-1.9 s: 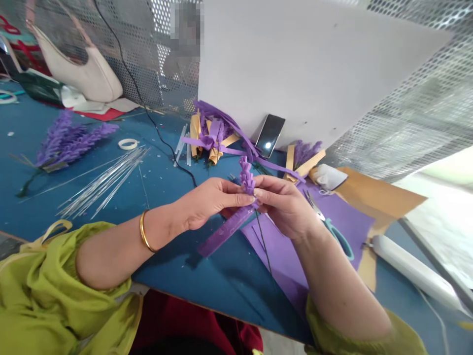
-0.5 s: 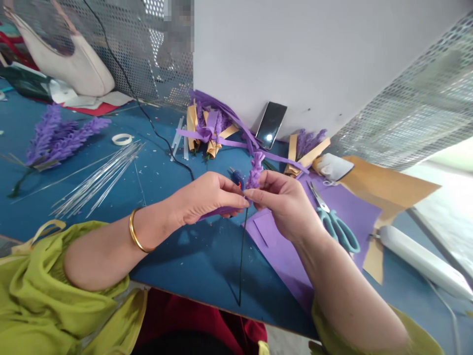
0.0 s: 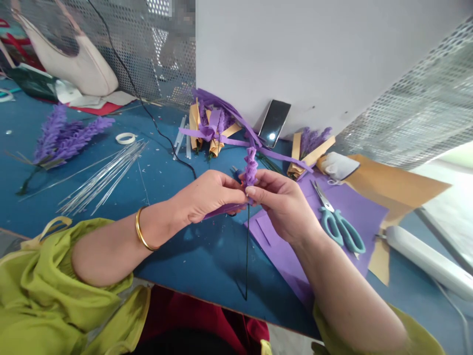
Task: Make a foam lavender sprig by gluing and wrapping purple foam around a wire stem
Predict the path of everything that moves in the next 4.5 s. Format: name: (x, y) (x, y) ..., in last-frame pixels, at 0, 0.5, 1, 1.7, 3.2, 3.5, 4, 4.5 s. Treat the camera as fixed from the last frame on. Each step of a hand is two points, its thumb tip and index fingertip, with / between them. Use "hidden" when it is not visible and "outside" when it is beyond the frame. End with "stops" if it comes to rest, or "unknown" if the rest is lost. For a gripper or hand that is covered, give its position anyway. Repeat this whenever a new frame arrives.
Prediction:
purple foam lavender sprig on wire stem: (250, 184) (261, 185) (259, 186) (252, 187) (258, 191) (257, 193) (253, 187) (253, 186)
left hand: (250, 201)/(251, 203) (253, 188)/(254, 204) (251, 196)/(252, 205) (248, 208)/(242, 215) (255, 199)/(254, 208) (247, 207)/(252, 213) (262, 211)/(253, 212) (253, 209)/(252, 211)
right hand: (246, 187)/(247, 183) (261, 180)/(257, 174) (252, 183)/(257, 180) (241, 190)/(259, 197) (257, 185)/(257, 183) (253, 190)/(258, 186) (244, 186)/(256, 188) (246, 187)/(259, 186)

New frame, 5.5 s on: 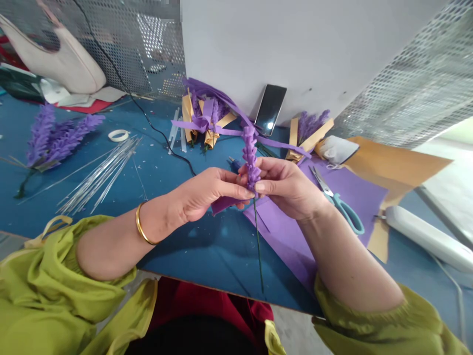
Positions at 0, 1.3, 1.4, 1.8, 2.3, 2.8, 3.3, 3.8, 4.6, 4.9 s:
purple foam lavender sprig on wire stem: (253, 179) (248, 175) (240, 166) (228, 152) (224, 150) (201, 128) (182, 122) (182, 118) (185, 119) (198, 123)
blue hot glue gun: (236, 167) (236, 167) (236, 167) (236, 167) (236, 167) (239, 174) (238, 175) (268, 146) (243, 176) (233, 178)
left hand: (258, 196)/(258, 195) (250, 191)/(251, 193) (243, 175)/(245, 173) (237, 155)/(236, 152) (238, 152)/(233, 154) (208, 126)/(203, 133) (192, 119)/(189, 122) (190, 118)/(188, 122) (194, 117)/(192, 119) (209, 124)/(207, 131)
right hand: (253, 187)/(244, 169) (250, 177)/(243, 166) (250, 166)/(252, 174) (238, 171)/(238, 180) (248, 166)/(246, 182) (230, 181)/(248, 200) (238, 185)/(244, 193) (255, 165)/(263, 162) (238, 187)/(240, 182) (229, 187)/(235, 181)

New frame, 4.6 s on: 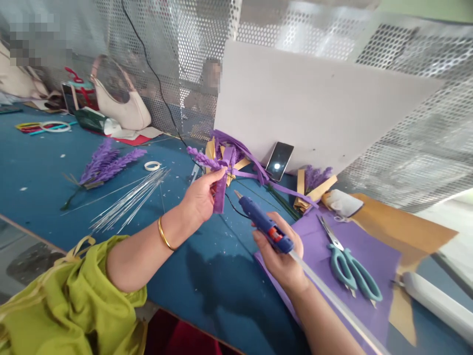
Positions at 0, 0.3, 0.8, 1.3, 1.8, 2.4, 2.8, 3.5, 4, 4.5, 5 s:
purple foam lavender sprig on wire stem: (217, 167) (227, 172) (231, 175) (230, 175) (227, 173) (225, 171) (224, 170) (220, 167) (216, 166) (232, 178) (254, 205)
blue hot glue gun: (265, 224) (255, 224) (255, 222) (256, 221) (255, 223) (251, 224) (251, 225) (249, 226) (258, 218) (267, 217) (258, 213)
left hand: (224, 166)/(221, 167) (236, 174)/(233, 178) (241, 179)/(235, 183) (240, 177)/(236, 182) (237, 175)/(233, 181) (234, 172)/(231, 177) (232, 172)/(228, 176) (228, 168)/(225, 172) (223, 166)/(221, 170) (242, 183)/(239, 185) (264, 213)/(262, 210)
right hand: (255, 230)/(256, 225) (247, 229)/(253, 224) (254, 226)/(256, 225) (251, 225)/(258, 228) (251, 226)/(258, 232) (248, 227)/(255, 233) (243, 229)/(254, 233) (246, 230)/(254, 235) (248, 223)/(258, 230) (259, 213)/(262, 220) (279, 207)/(275, 212)

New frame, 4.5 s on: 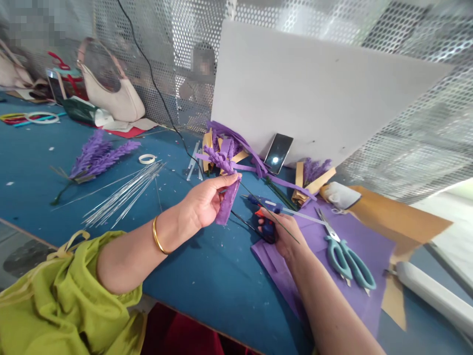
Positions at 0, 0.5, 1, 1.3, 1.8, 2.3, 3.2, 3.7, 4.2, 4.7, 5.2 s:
purple foam lavender sprig on wire stem: (230, 170) (252, 197) (257, 202) (261, 209) (259, 211) (257, 209) (264, 218) (273, 219) (264, 219) stops
left hand: (241, 175)/(237, 177) (263, 206)/(261, 203) (267, 216)/(260, 214) (263, 220)/(265, 221) (262, 224)/(261, 229) (265, 226)/(260, 229) (270, 228)/(267, 228) (267, 230)/(269, 238) (262, 233)/(264, 239) (267, 234)/(263, 238) (270, 231)/(265, 230)
right hand: (257, 206)/(261, 213) (278, 200)/(274, 205) (259, 203)/(253, 201) (260, 206)/(256, 205) (258, 214)/(259, 214) (248, 213)/(261, 211) (266, 214)/(253, 204) (275, 215)/(264, 209) (257, 218)/(266, 219) (254, 214)/(264, 216) (266, 210)/(255, 200)

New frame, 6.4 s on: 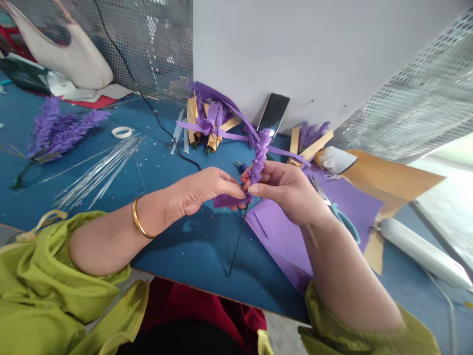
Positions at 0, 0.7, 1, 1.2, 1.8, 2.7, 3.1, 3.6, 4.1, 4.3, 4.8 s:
purple foam lavender sprig on wire stem: (252, 182) (251, 179) (239, 159) (237, 160) (212, 133) (212, 137) (214, 139) (214, 139) (215, 141) (216, 141) (213, 137)
blue hot glue gun: (243, 171) (243, 171) (243, 171) (243, 171) (243, 171) (273, 152) (300, 140) (242, 174) (248, 172) (246, 171) (244, 174)
left hand: (248, 196)/(249, 200) (250, 199)/(249, 197) (242, 170)/(241, 168) (243, 168)/(242, 168) (222, 138)/(222, 142) (221, 137)/(223, 143) (224, 143)/(224, 148) (225, 140)/(224, 146) (228, 142)/(227, 148) (228, 141)/(227, 148) (224, 139)/(225, 146)
right hand: (246, 189)/(246, 178) (236, 182)/(243, 177) (240, 172)/(241, 180) (233, 179)/(238, 186) (262, 174)/(268, 193) (261, 172)/(267, 172) (287, 164)/(279, 166) (245, 193)/(252, 183) (248, 189)/(257, 183) (248, 189)/(256, 185) (247, 191)/(258, 188)

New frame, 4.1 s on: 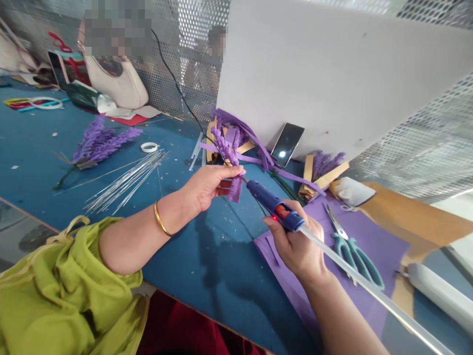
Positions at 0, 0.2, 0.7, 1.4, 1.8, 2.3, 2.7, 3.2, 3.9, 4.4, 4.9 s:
purple foam lavender sprig on wire stem: (236, 165) (236, 165) (234, 161) (231, 158) (229, 156) (225, 152) (224, 151) (224, 152) (225, 154) (222, 153) (188, 132)
blue hot glue gun: (275, 206) (273, 206) (273, 209) (272, 212) (272, 213) (270, 215) (267, 215) (272, 215) (270, 216) (270, 215) (305, 194)
left hand: (247, 168)/(245, 172) (247, 167)/(245, 172) (244, 165)/(244, 170) (241, 161)/(240, 166) (242, 159)/(240, 165) (236, 155)/(235, 160) (235, 155)/(234, 159) (236, 155)/(233, 161) (235, 156)/(235, 161) (232, 155)/(231, 159) (197, 130)/(198, 134)
right hand: (264, 215)/(273, 209) (265, 215)/(272, 211) (264, 217)/(273, 215) (263, 219)/(273, 216) (263, 220)/(273, 218) (260, 221)/(272, 220) (261, 222)/(270, 220) (263, 222)/(273, 221) (261, 222)/(271, 221) (262, 221)/(272, 220) (299, 190)/(290, 198)

